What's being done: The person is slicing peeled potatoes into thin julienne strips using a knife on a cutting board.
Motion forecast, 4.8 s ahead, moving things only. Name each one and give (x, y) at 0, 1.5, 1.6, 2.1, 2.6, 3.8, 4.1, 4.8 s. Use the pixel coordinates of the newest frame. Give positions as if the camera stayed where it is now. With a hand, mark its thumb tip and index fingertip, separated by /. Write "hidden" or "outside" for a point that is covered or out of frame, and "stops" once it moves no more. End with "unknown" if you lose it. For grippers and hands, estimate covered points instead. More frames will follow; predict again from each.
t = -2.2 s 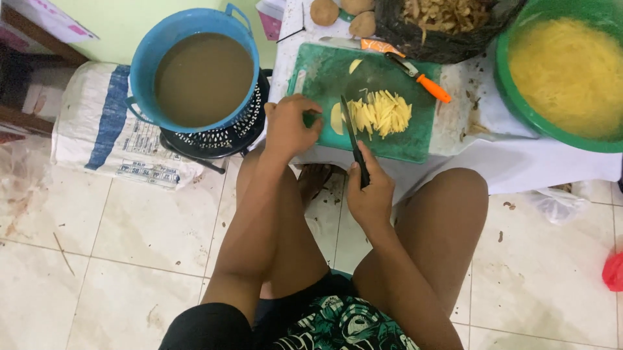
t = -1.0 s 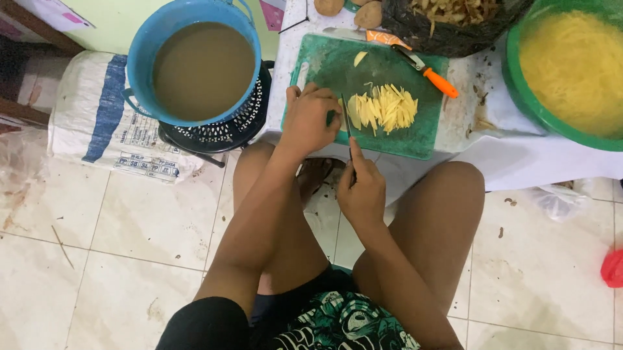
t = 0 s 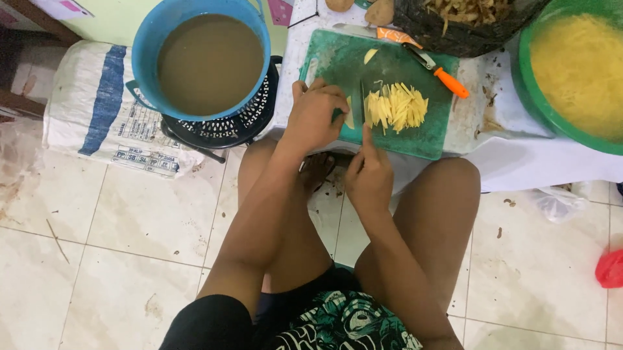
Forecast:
black-handled kitchen knife: (366, 123) (354, 132) (353, 130) (354, 129) (357, 123) (366, 126) (362, 127) (371, 123)
right hand: (364, 153)/(367, 127) (354, 163)/(356, 134) (353, 158)/(356, 131) (355, 160)/(355, 131) (367, 150)/(356, 123) (376, 154)/(368, 129) (373, 155)/(364, 130) (378, 151)/(374, 125)

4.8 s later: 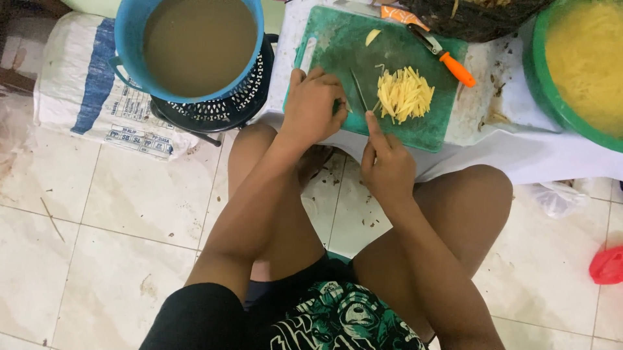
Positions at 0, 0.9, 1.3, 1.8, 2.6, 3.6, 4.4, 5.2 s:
black-handled kitchen knife: (368, 112) (366, 108) (355, 116) (364, 109) (384, 111) (412, 105) (371, 120) (362, 118)
small potato wedge: (372, 37) (372, 37) (372, 37) (372, 37) (372, 37) hidden (340, 99) (347, 98)
left hand: (339, 103)/(338, 108) (340, 106)/(337, 110) (337, 107)/(338, 111) (338, 105)/(334, 113) (334, 91)/(338, 85) (353, 37)/(360, 27) (329, 104)/(336, 99) (340, 98)/(346, 99)
right hand: (374, 141)/(371, 114) (372, 138)/(368, 110) (365, 148)/(359, 122) (371, 139)/(367, 111) (389, 144)/(389, 116) (412, 135)/(421, 109) (376, 146)/(368, 120) (369, 145)/(365, 119)

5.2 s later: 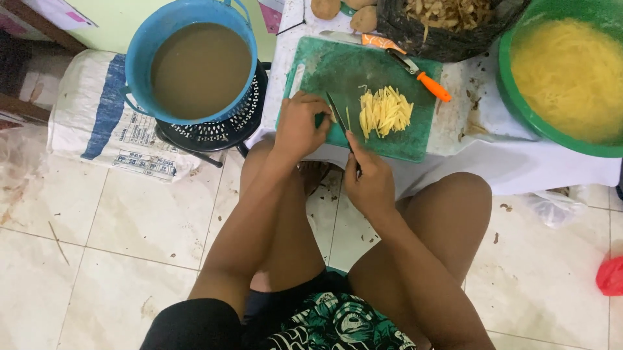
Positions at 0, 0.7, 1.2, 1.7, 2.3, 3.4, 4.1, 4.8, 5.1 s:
black-handled kitchen knife: (346, 132) (342, 129) (342, 130) (339, 127) (339, 127) (338, 134) (363, 122) (352, 120) (354, 124)
left hand: (326, 115)/(331, 116) (329, 119)/(330, 118) (327, 119)/(329, 119) (327, 120)/(327, 120) (318, 116)/(320, 118) (316, 107)/(320, 108) (305, 104)/(309, 98) (347, 127)/(344, 116) (356, 128)/(352, 117)
right hand: (354, 156)/(348, 133) (347, 153)/(340, 127) (350, 155)/(343, 131) (347, 152)/(339, 128) (349, 154)/(343, 130) (347, 158)/(341, 135) (377, 148)/(376, 125) (365, 149)/(363, 127) (367, 152)/(363, 132)

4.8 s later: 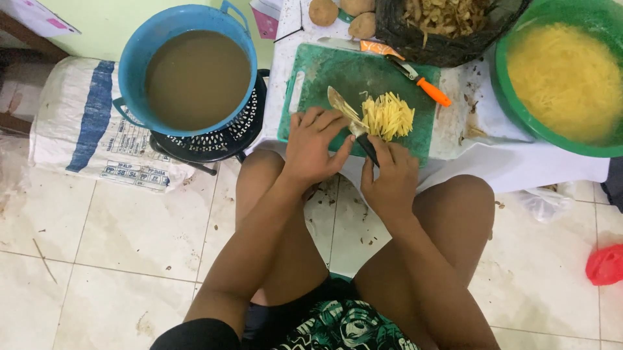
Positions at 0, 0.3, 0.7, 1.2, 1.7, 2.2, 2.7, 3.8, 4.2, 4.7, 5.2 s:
black-handled kitchen knife: (357, 128) (359, 133) (363, 138) (362, 137) (359, 127) (347, 123) (350, 125) (459, 133) (443, 136) (460, 135) (468, 140)
orange-handled peeler: (420, 81) (420, 81) (420, 81) (420, 81) (420, 81) (420, 82) (460, 114) (458, 123) stops
green cutting board: (359, 103) (359, 103) (359, 103) (359, 103) (359, 103) (359, 103) (359, 103) (359, 107) (363, 107) (359, 106) (363, 120)
pile of julienned potato strips: (387, 116) (387, 116) (387, 116) (387, 116) (387, 116) (387, 116) (387, 116) (385, 118) (387, 119) (388, 117) (395, 129)
left hand: (353, 136)/(350, 125) (363, 137)/(357, 126) (359, 123)/(359, 108) (353, 126)/(349, 114) (359, 123)/(357, 136) (346, 113)/(342, 139) (349, 115)/(341, 142) (322, 131)/(292, 110) (302, 119)/(277, 109) (284, 111)/(263, 111) (319, 111)/(320, 118)
right hand: (371, 157)/(370, 135) (373, 160)/(370, 141) (375, 161)/(372, 143) (374, 161)/(372, 144) (374, 153)/(373, 134) (426, 95)/(440, 77) (456, 134)/(463, 130) (446, 159)/(438, 159) (439, 161)/(426, 164) (453, 160)/(435, 164) (460, 164)/(442, 174)

